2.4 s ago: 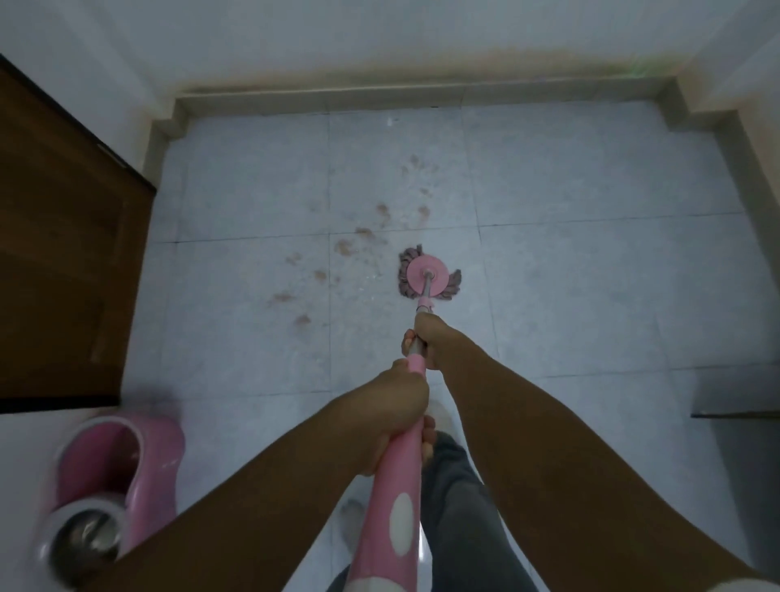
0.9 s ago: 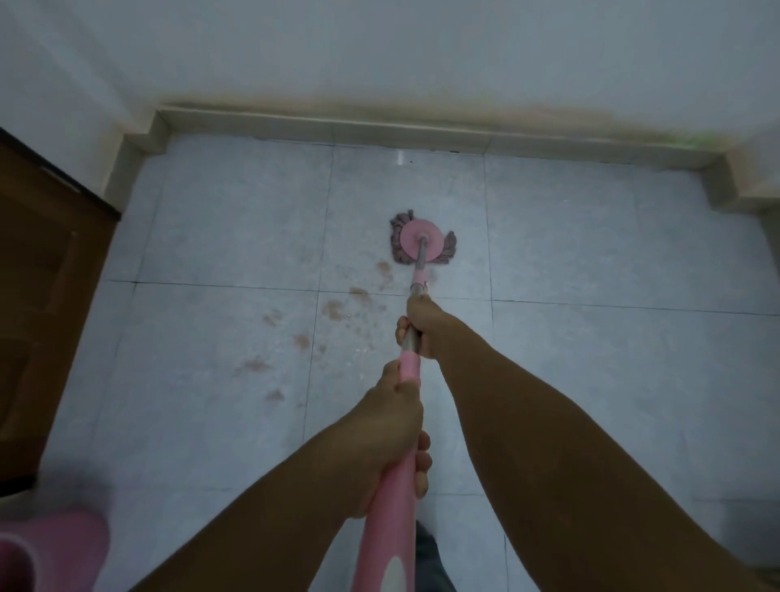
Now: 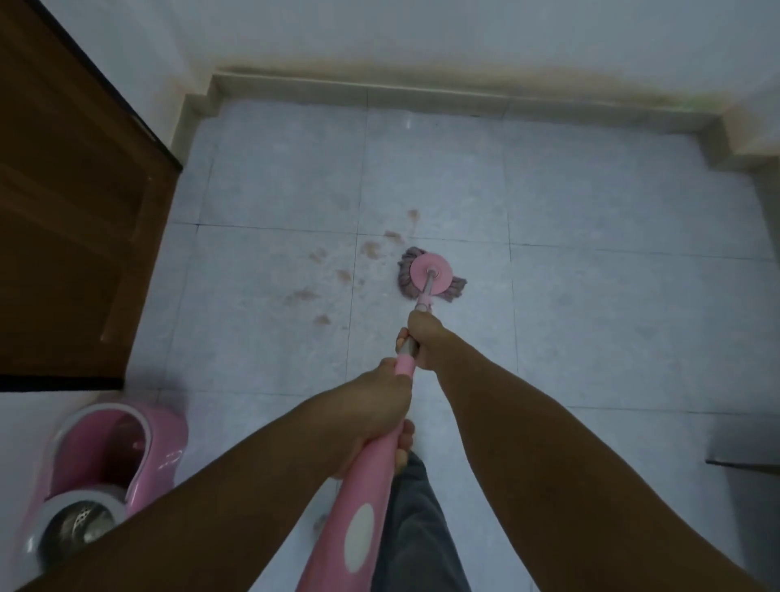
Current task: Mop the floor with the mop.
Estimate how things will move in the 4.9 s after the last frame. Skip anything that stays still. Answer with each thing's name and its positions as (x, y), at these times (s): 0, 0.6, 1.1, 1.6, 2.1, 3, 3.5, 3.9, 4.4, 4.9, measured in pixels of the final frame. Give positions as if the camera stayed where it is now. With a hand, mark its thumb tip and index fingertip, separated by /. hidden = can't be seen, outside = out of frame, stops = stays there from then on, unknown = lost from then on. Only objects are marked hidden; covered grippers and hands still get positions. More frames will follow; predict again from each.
pink spin mop: (423, 308) (423, 195) (342, 297) (242, 443) (272, 297) (182, 471) (241, 536) (325, 301) (328, 220) (238, 362)
left hand: (407, 365)/(412, 398) (411, 213)/(410, 223) (318, 344)/(328, 383) (180, 583)/outside (238, 363)/(243, 368) outside outside (306, 375)/(309, 374) (318, 259)/(319, 259) (197, 434)/(198, 470)
right hand: (414, 315)/(408, 317) (418, 213)/(413, 217) (344, 304)/(337, 310) (264, 447)/(265, 430) (291, 310)/(297, 302) (205, 473)/(199, 473) (264, 521)/(260, 510) (334, 315)/(338, 302) (335, 234)/(332, 238) (259, 362)/(257, 369)

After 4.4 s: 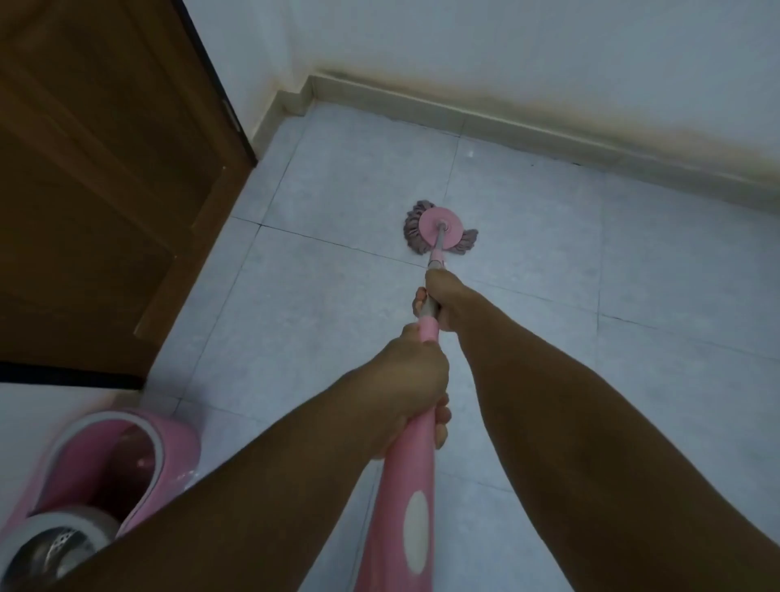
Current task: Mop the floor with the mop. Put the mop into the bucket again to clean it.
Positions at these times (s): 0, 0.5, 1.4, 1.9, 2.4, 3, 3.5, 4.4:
pink spin mop: (436, 265) (286, 497) outside hidden hidden hidden hidden hidden
left hand: (434, 338)/(429, 333) outside outside unknown
right hand: (428, 277)/(420, 279) (306, 462)/(300, 464) outside/(146, 555) (32, 518)/(65, 469) outside unknown

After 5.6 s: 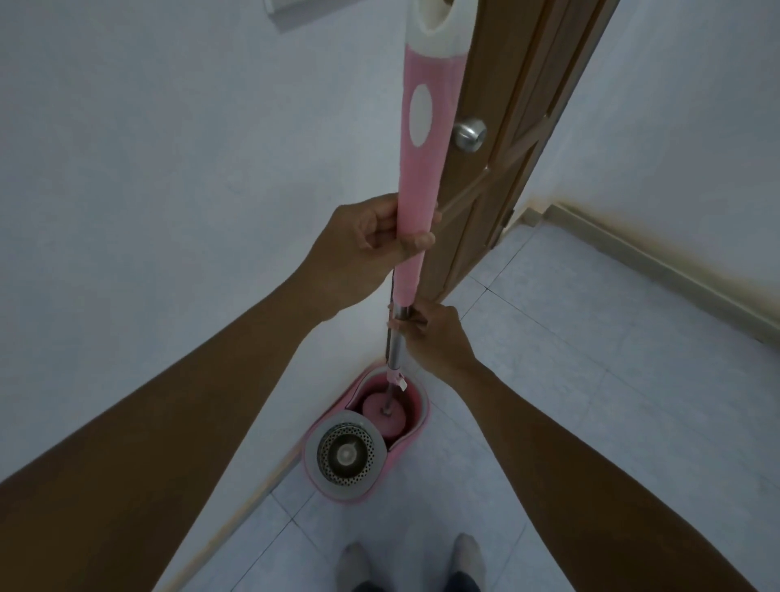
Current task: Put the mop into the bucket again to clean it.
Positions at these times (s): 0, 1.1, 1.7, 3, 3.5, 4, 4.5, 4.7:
pink spin mop: (396, 356) (403, 365) (382, 385) (386, 368) (365, 374) (305, 444) (276, 460) (274, 457)
left hand: (426, 238)/(429, 206) (432, 277)/(428, 243) (412, 272)/(409, 234) (412, 242)/(414, 191) (383, 153)/(382, 78) (281, 239)/(282, 167) (254, 334)/(258, 277) (250, 342)/(253, 287)
right hand: (394, 319)/(395, 309) (400, 333)/(399, 323) (381, 345)/(380, 328) (392, 327)/(393, 307) (374, 304)/(372, 276) (315, 362)/(316, 330) (294, 402)/(287, 382) (289, 403)/(283, 386)

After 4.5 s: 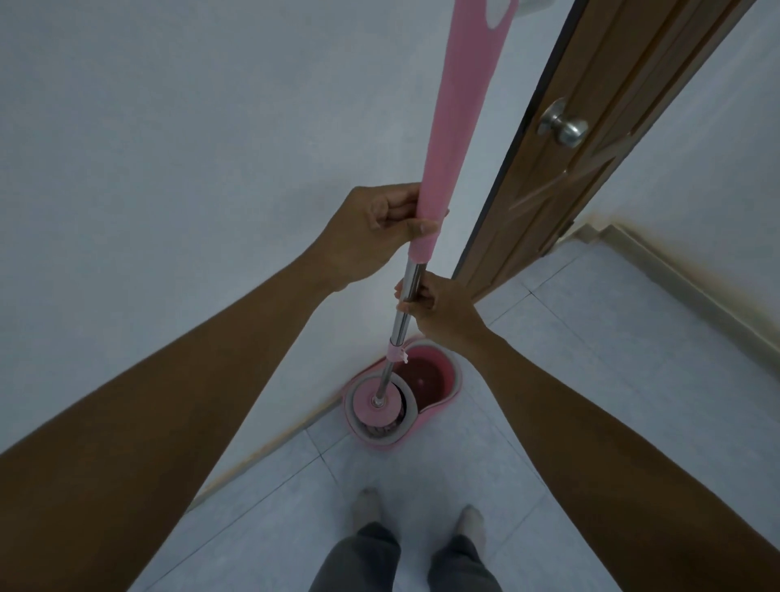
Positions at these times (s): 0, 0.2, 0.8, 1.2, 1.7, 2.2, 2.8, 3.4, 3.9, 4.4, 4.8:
pink spin mop: (399, 334) (394, 335) (405, 324) (396, 321) (400, 315) (398, 321) (396, 326) (399, 328) (383, 349) (388, 338) (387, 351)
left hand: (427, 227)/(429, 194) (417, 235)/(418, 203) (436, 205)/(437, 173) (417, 207)/(416, 180) (434, 190)/(434, 164) (426, 231)/(425, 203) (431, 210)/(430, 174) (411, 249)/(412, 226) (403, 309)/(406, 279) (416, 249)/(421, 222) (408, 312)/(414, 295)
right hand: (404, 307)/(401, 292) (397, 309)/(394, 297) (408, 294)/(406, 281) (396, 289)/(395, 280) (404, 284)/(402, 273) (403, 301)/(400, 292) (397, 281)/(398, 265) (397, 307)/(391, 297) (387, 336)/(388, 331) (390, 309)/(394, 289) (391, 343)/(387, 343)

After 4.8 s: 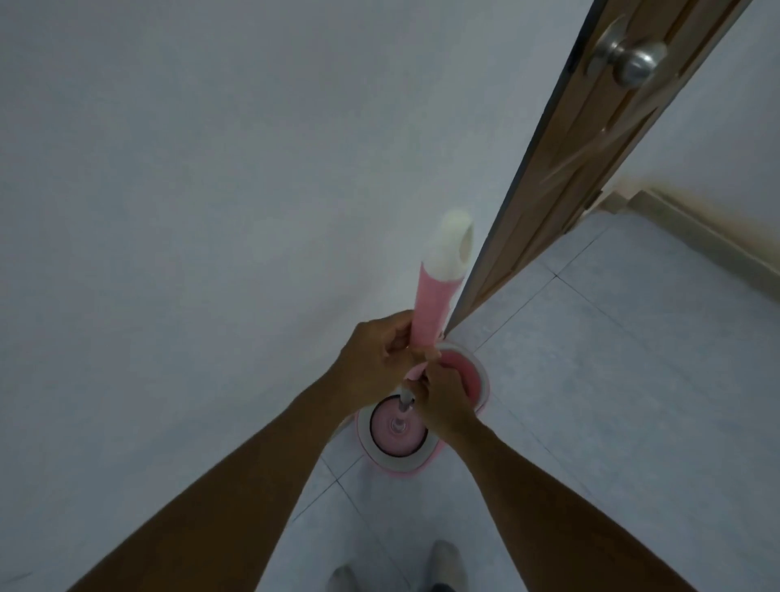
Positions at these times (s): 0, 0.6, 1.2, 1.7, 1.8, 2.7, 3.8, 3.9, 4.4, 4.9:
pink spin mop: (406, 397) (405, 387) (401, 389) (411, 400) (413, 392) (402, 403) (411, 364) stops
left hand: (432, 348)/(438, 324) (436, 287)/(439, 251) (412, 324)/(415, 313) (428, 315)/(436, 287) (435, 280)/(443, 250) (398, 340)/(407, 323) (440, 261)/(439, 226) (441, 258)/(440, 223) (440, 247)/(436, 212) (446, 243)/(439, 215)
right hand: (410, 378)/(405, 380) (401, 348)/(404, 321) (396, 365)/(395, 356) (401, 361)/(405, 345) (404, 344)/(408, 322) (393, 376)/(395, 373) (414, 414)/(410, 406) (419, 413)/(415, 399) (416, 388)/(418, 372) (400, 336)/(415, 307)

